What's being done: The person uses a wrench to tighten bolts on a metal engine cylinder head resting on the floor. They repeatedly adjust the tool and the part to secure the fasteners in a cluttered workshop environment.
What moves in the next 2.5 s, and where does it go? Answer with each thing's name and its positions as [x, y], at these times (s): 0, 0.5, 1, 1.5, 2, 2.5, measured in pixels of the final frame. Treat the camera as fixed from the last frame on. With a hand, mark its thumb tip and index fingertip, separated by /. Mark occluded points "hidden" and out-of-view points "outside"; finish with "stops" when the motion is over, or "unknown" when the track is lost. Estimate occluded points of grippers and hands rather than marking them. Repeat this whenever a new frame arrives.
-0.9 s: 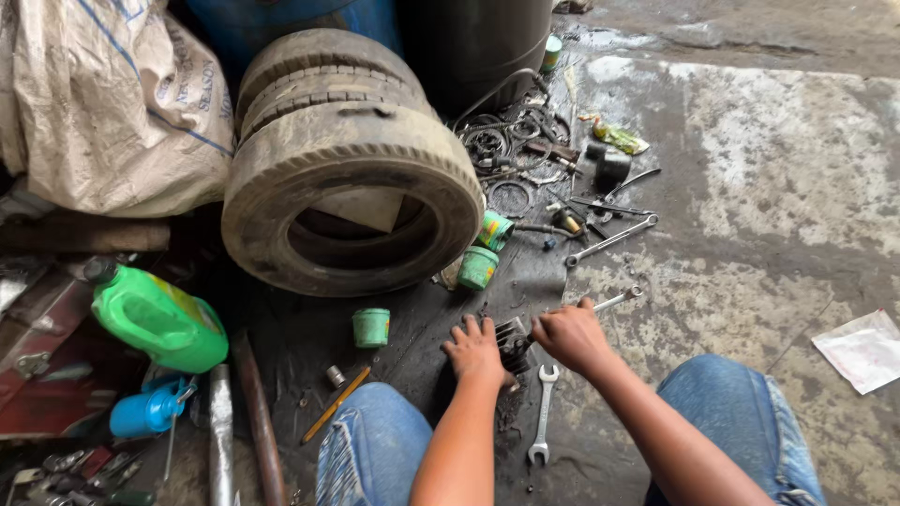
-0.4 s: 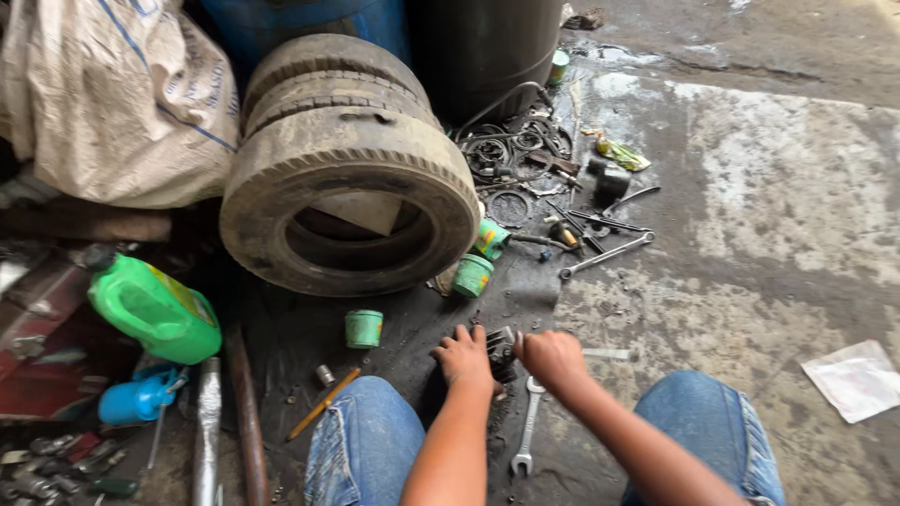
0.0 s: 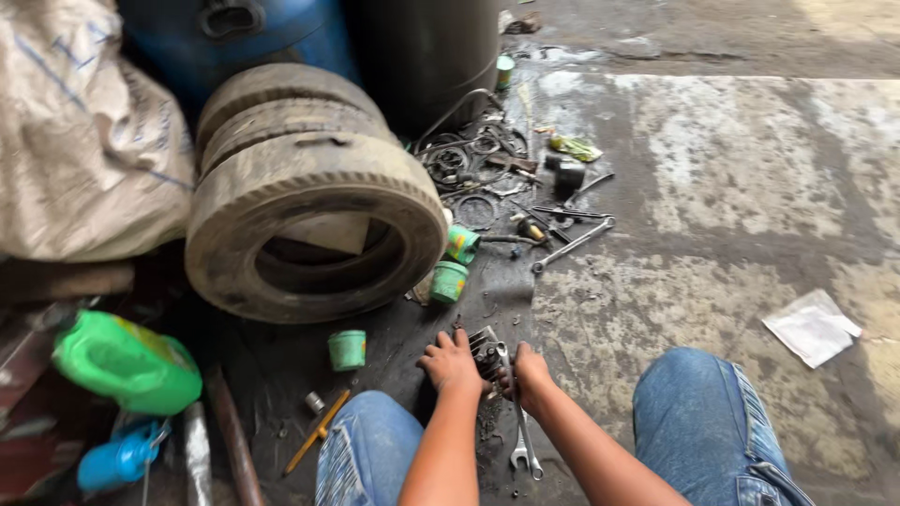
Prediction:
silver combination wrench: [519, 409] [561, 391] [547, 462] [552, 405] [557, 339] [533, 328]
right hand: [518, 341]/[504, 360] [559, 365]/[546, 378] [556, 414]/[569, 426] [549, 407]/[557, 407] [539, 333]/[538, 335] [526, 330]/[533, 327]

